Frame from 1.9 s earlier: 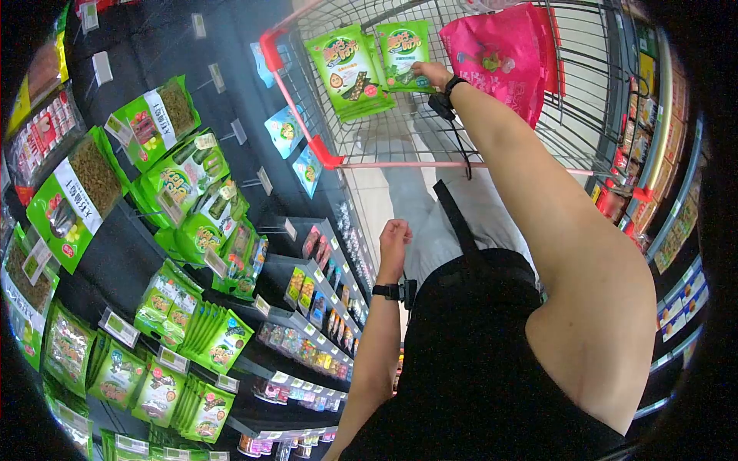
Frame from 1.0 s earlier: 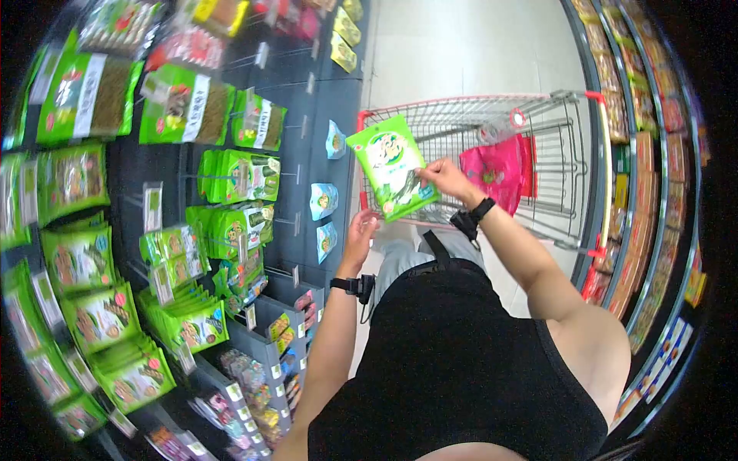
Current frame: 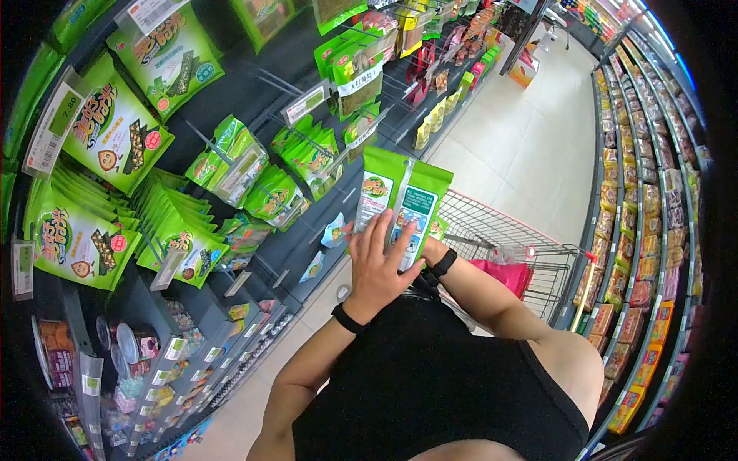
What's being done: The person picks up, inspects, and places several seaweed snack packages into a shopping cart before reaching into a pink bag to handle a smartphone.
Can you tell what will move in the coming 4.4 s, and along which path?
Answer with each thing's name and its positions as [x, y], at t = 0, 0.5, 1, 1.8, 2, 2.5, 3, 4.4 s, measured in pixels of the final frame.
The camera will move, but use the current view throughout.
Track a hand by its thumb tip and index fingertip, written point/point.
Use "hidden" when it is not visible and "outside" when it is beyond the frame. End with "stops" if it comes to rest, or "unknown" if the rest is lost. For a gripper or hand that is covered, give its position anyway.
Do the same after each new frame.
green sesame seaweed snack pack: [399, 207] [371, 213] [342, 212] [318, 208] [312, 207] [297, 216] [280, 138] [230, 39]
left hand: [419, 262]/[412, 223] [395, 268]/[382, 233] [364, 272]/[345, 225] [333, 281]/[311, 243] [332, 289]/[307, 250] [328, 296]/[295, 257] [299, 301]/[278, 263] [304, 308]/[297, 280]
right hand: [396, 210]/[363, 215] [371, 209]/[333, 213] [383, 207]/[330, 206] [370, 219]/[309, 199] [373, 204]/[310, 196] [354, 217]/[300, 214] [272, 236]/[269, 131] [209, 94]/[232, 10]

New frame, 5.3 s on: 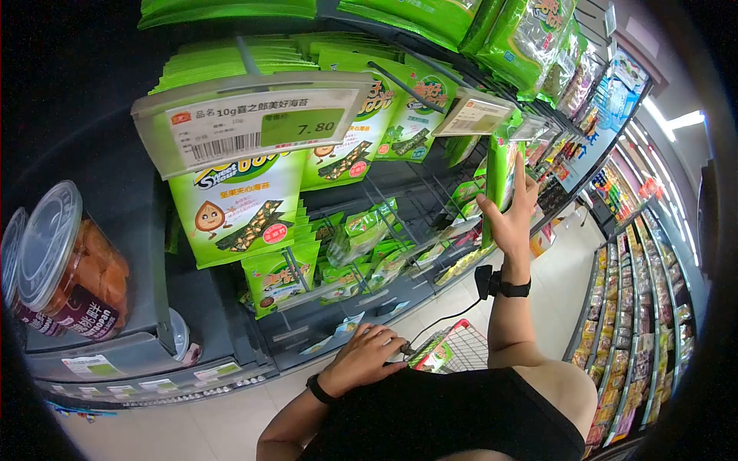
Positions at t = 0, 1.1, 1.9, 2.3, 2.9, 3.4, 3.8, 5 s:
green sesame seaweed snack pack: [499, 179] [513, 169] [418, 136] [425, 131] stops
green almond seaweed snack pack: [435, 356] [435, 356] [435, 356] [435, 356] [435, 356] [430, 357] [426, 355] [484, 344]
left hand: [403, 366]/[404, 343] [403, 372]/[403, 351] [395, 376]/[396, 355] [417, 378]/[418, 360] [482, 402]/[487, 391] [482, 411]/[482, 401] [495, 408]/[495, 398] [467, 401]/[477, 380]
right hand: [478, 199]/[521, 155] [486, 194]/[535, 153] [409, 152]/[456, 118] [462, 255]/[467, 237] [505, 339]/[502, 340] [431, 369]/[425, 373] [424, 369]/[421, 369] [490, 348]/[463, 359]

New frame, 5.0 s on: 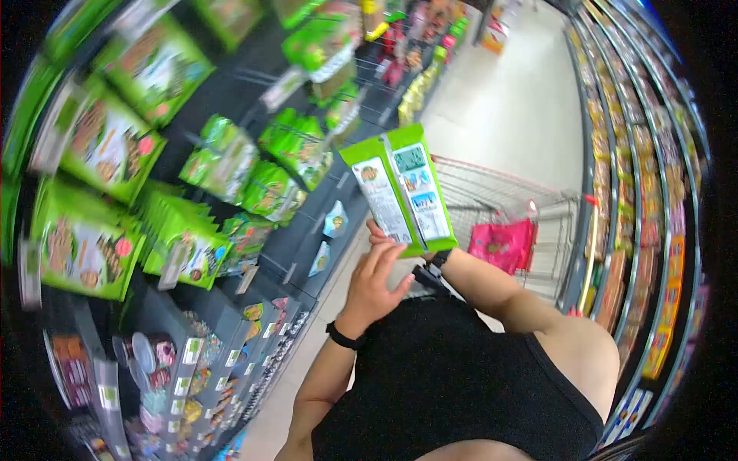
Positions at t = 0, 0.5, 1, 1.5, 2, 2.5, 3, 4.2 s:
green almond seaweed snack pack: [399, 192] [265, 245] [175, 223] [145, 176] [127, 167] [128, 181] [132, 186] [150, 158]
left hand: [409, 274]/[402, 245] [311, 311]/[258, 282] [205, 300]/[178, 287] [174, 247]/[150, 238] [157, 229]/[135, 224] [163, 228]/[141, 224] [170, 229]/[144, 230] [163, 221]/[145, 215]
right hand: [410, 193]/[377, 224] [291, 235]/[288, 242] [223, 224]/[212, 209] [204, 164]/[194, 149] [185, 135]/[174, 128] [189, 139]/[178, 132] [197, 134]/[183, 123] [195, 131]/[186, 127]

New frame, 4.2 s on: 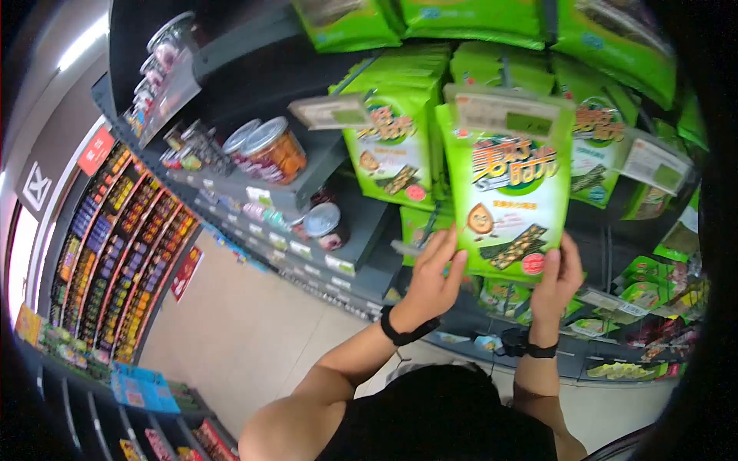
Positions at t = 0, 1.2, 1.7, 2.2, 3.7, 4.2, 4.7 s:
green almond seaweed snack pack: [509, 190] [501, 131] stops
green almond seaweed snack pack: [503, 429] [503, 429] [503, 429] [503, 429] [501, 439] outside [490, 431]
left hand: [461, 252]/[460, 227] [483, 321]/[496, 290] [428, 404]/[436, 393] outside outside outside [401, 433]/[420, 423]
right hand: [549, 250]/[550, 231] [515, 239]/[546, 211] [452, 351]/[467, 346] [442, 437]/[453, 435] [492, 449]/[492, 447] outside [467, 437]/[439, 441]

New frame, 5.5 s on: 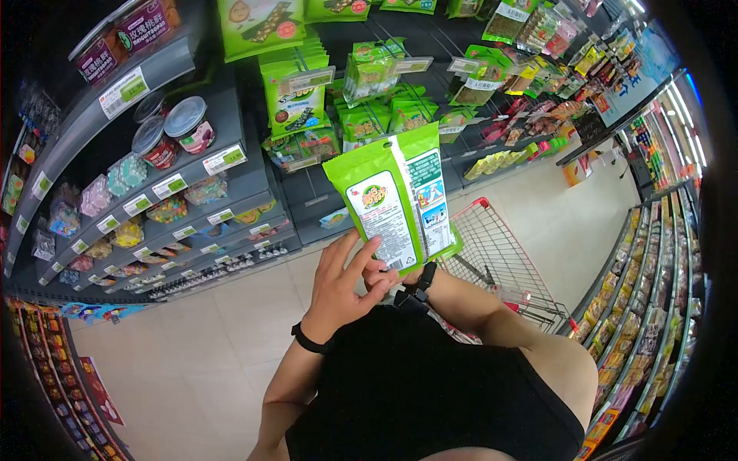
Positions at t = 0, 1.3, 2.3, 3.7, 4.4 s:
green almond seaweed snack pack: [394, 202] [373, 229] [392, 250] [394, 252] [390, 246]
left hand: [384, 278]/[377, 238] [369, 302]/[358, 264] [381, 320]/[374, 283] [385, 317]/[383, 282] [384, 312]/[380, 276]
right hand: [390, 211]/[365, 237] [379, 228]/[345, 256] [397, 245]/[359, 273] [398, 241]/[359, 262] [391, 238]/[357, 256]

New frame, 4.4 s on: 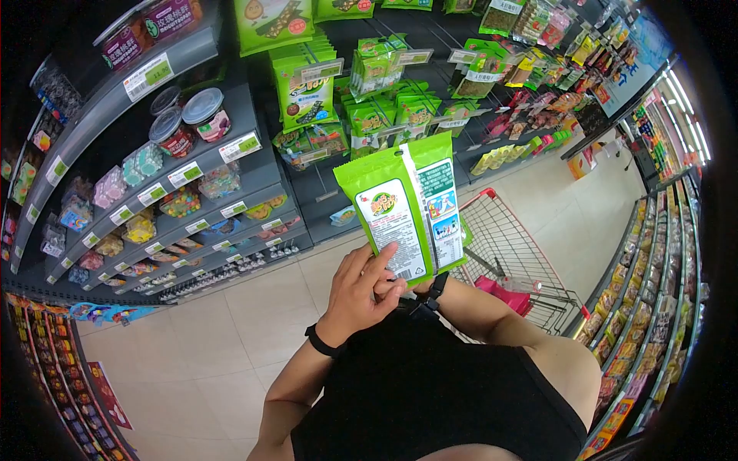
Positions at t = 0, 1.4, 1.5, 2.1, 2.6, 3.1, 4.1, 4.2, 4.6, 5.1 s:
green almond seaweed snack pack: [404, 212] [372, 210] [373, 210] [380, 211] [377, 212] [375, 209] [390, 85] [381, 63] outside outside
left hand: [399, 284]/[395, 245] [373, 285]/[362, 244] [374, 284]/[363, 245] [384, 285]/[371, 244] [380, 286]/[367, 246] [379, 283]/[366, 244] [397, 202]/[360, 150] [393, 173]/[355, 123] [381, 93]/[345, 45] [384, 74]/[348, 32]
right hand: [403, 216]/[371, 231] [375, 216]/[340, 231] [382, 213]/[342, 228] [389, 215]/[347, 234] [384, 216]/[346, 236] [385, 210]/[343, 228] [420, 100]/[417, 97] [417, 82]/[413, 74] [411, 20]/[407, 11] [410, 8]/outside

